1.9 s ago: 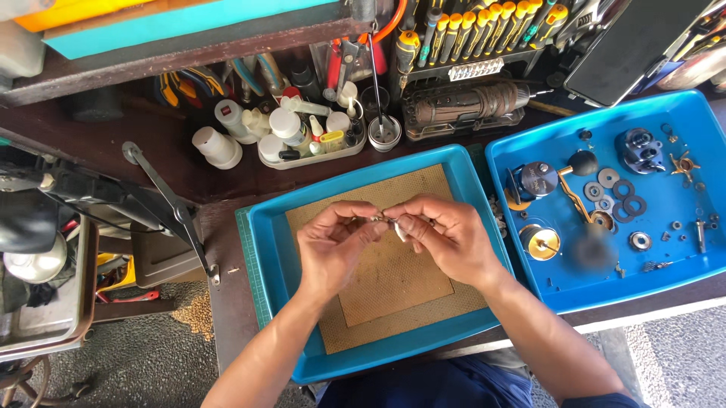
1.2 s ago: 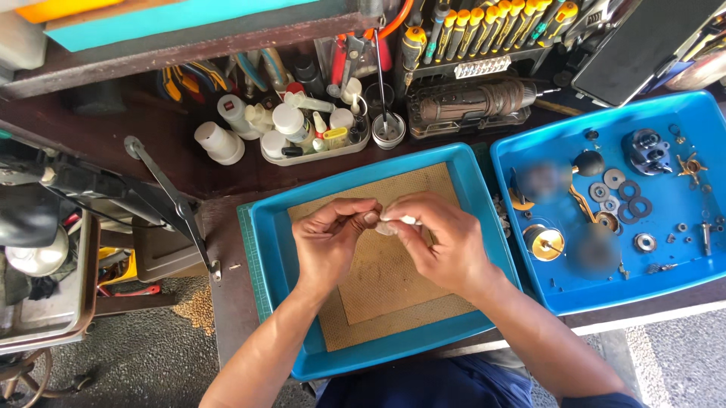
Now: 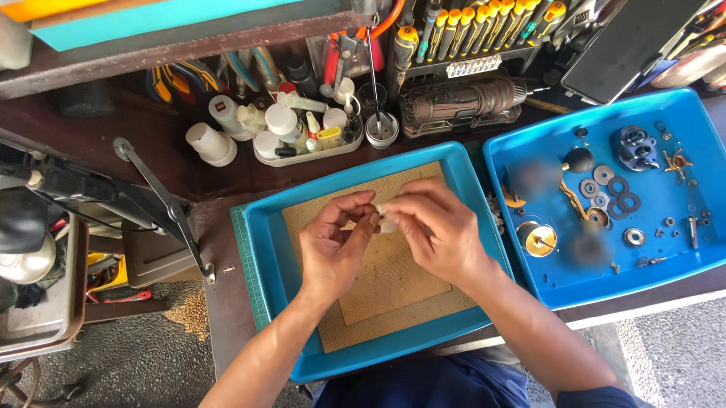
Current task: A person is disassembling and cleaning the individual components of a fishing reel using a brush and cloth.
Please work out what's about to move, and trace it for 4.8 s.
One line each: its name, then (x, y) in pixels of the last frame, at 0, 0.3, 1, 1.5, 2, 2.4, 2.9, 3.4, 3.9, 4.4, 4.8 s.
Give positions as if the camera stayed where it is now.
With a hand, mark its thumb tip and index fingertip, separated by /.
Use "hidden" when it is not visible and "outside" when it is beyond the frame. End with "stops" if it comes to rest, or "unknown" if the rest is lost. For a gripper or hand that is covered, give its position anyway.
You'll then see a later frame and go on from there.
small metal pinion gear: (375, 212) (375, 213) (384, 215) (381, 210) (381, 210) (386, 214) (371, 213) (385, 212) (384, 212) (390, 213) (382, 217)
twisted white tissue: (386, 221) (385, 222) (397, 219) (399, 212) (399, 215) (403, 219) (408, 211) (411, 207) (410, 210) (415, 207) (417, 195)
left hand: (374, 216)/(371, 193) (377, 216)/(371, 195) (377, 211)/(381, 211) (382, 213)/(383, 214) (378, 211)/(378, 212) (380, 221)/(387, 215) (365, 208)/(366, 209) (383, 215)/(384, 212) (387, 220)/(388, 219) (389, 220)/(391, 221) (383, 217)/(391, 219)
right hand: (394, 208)/(385, 211) (391, 210)/(381, 216) (397, 209)/(392, 209) (396, 205)/(385, 202) (397, 205)/(389, 206) (402, 202)/(391, 205) (397, 208)/(398, 201) (398, 203)/(394, 199) (398, 205)/(396, 208) (401, 206)/(394, 202) (404, 201)/(394, 182)

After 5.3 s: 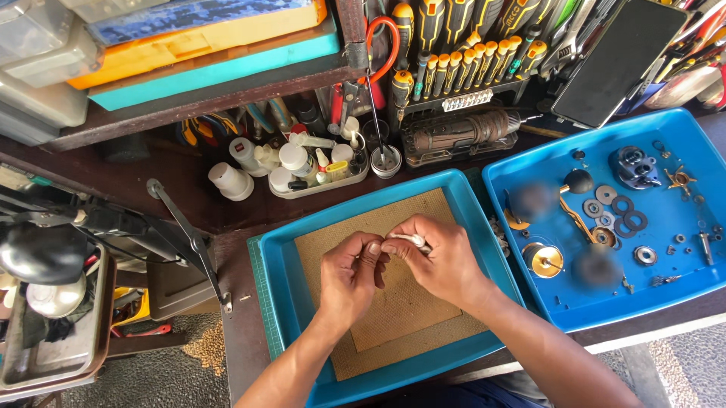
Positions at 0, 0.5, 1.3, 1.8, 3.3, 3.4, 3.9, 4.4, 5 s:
small metal pinion gear: (381, 244) (377, 244) (375, 240) (375, 245) (606, 292) (604, 290) (650, 279) (681, 257) (662, 268)
twisted white tissue: (411, 239) (403, 243) (391, 245) (394, 245) (627, 305) (617, 304) (686, 294) (724, 277) (685, 274)
left hand: (372, 241)/(386, 252) (361, 232)/(378, 257) (361, 236)/(376, 249) (364, 232)/(375, 272) (602, 289)/(606, 290) (600, 287)/(603, 288) (636, 281)/(642, 280) (673, 259)/(686, 257) (653, 266)/(650, 268)
right hand: (386, 238)/(390, 238) (386, 244)/(380, 238) (391, 237)/(391, 248) (391, 244)/(392, 249) (624, 304)/(622, 304) (613, 303)/(615, 304) (669, 285)/(663, 285) (707, 268)/(706, 269) (684, 277)/(694, 282)

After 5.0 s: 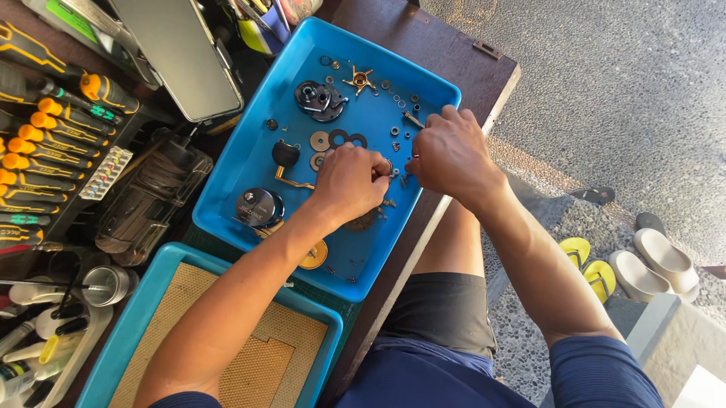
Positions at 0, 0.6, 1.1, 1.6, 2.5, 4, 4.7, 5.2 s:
small metal pinion gear: (392, 172) (383, 174) (271, 228) (120, 405) outside outside outside outside
twisted white tissue: (415, 158) (412, 151) (298, 214) outside outside outside outside outside
left hand: (385, 177)/(387, 177) (377, 176)/(382, 165) (272, 233)/(274, 208) outside/(103, 393) outside outside outside outside
right hand: (415, 161)/(424, 158) (398, 165)/(414, 154) (314, 224)/(289, 197) outside outside outside outside outside

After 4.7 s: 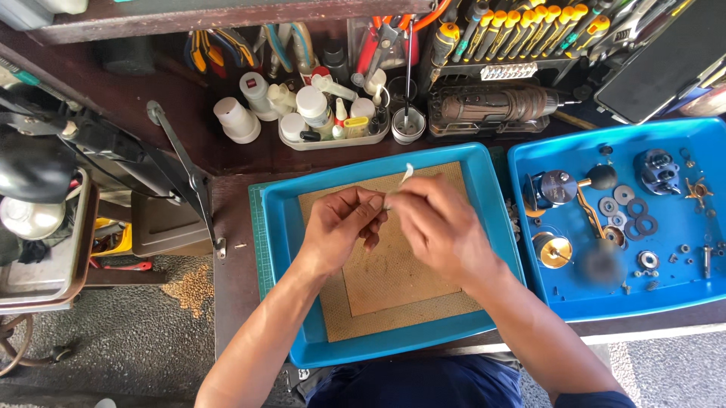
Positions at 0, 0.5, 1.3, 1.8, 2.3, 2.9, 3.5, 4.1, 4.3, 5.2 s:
small metal pinion gear: (382, 207) (381, 203) (381, 201) (375, 186) (384, 171) (385, 151) (436, 175) (641, 155) (681, 143) (704, 110)
twisted white tissue: (404, 180) (398, 181) (400, 184) (480, 182) hidden hidden hidden hidden hidden hidden
left hand: (377, 201)/(388, 202) (375, 199)/(384, 203) (376, 199)/(386, 201) (370, 180)/(380, 164) (380, 175)/(395, 170) (384, 153)/(397, 146) (434, 182)/(433, 176) (642, 163)/(634, 157) (682, 151)/(669, 145) (709, 101)/(706, 96)
right hand: (399, 200)/(390, 207) (397, 207)/(386, 216) (399, 199)/(390, 199) (495, 163)/(484, 162) (525, 215)/(509, 185) (527, 210)/(517, 182) (534, 212)/(533, 202) outside outside outside

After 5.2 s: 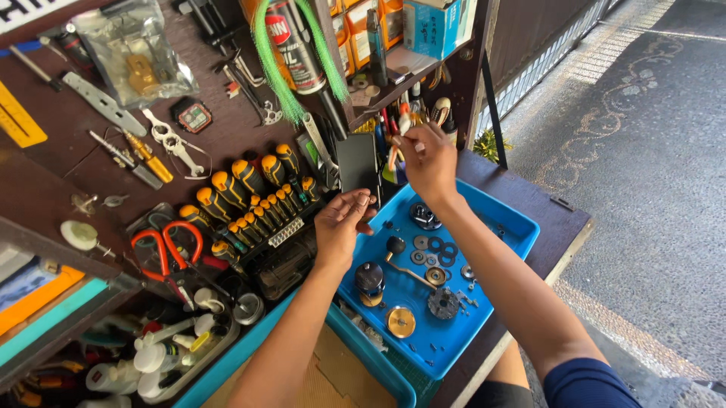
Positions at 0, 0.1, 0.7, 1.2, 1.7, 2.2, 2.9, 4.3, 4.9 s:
small metal pinion gear: (371, 199) (365, 214) outside outside outside outside outside outside outside
orange and white toothbrush: (396, 147) (399, 159) (282, 397) outside (233, 402) (234, 407) (238, 400) (235, 389) (223, 397)
left hand: (365, 197)/(367, 192) (358, 209)/(362, 205) outside outside outside outside outside outside outside
right hand: (394, 138)/(404, 143) (400, 156)/(406, 163) outside outside outside outside outside outside outside

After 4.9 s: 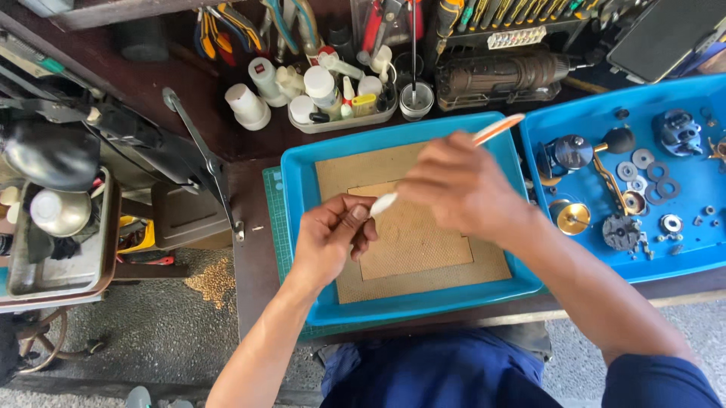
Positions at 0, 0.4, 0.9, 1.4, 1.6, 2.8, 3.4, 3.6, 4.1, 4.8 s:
small metal pinion gear: (369, 213) (372, 211) (367, 203) (375, 213) (373, 212) (374, 213) (369, 211) (368, 210) (352, 205) (353, 212)
orange and white toothbrush: (447, 164) (433, 180) (454, 162) (428, 179) (430, 179) (431, 182) (446, 168) (443, 169) (450, 174) (429, 205)
left hand: (362, 208)/(377, 206) (363, 210)/(380, 207) (360, 201)/(375, 203) (370, 209)/(381, 216) (366, 209)/(378, 214) (367, 209)/(382, 209) (362, 209)/(376, 214) (361, 208)/(375, 211) (346, 200)/(362, 185) (346, 204)/(353, 206)
right hand: (412, 184)/(409, 201) (395, 198)/(392, 219) (408, 184)/(412, 186) (390, 203)/(391, 222) (403, 193)/(402, 214) (387, 210)/(389, 216) (406, 189)/(410, 205) (404, 189)/(405, 204) (416, 178)/(412, 185) (398, 205)/(397, 217)

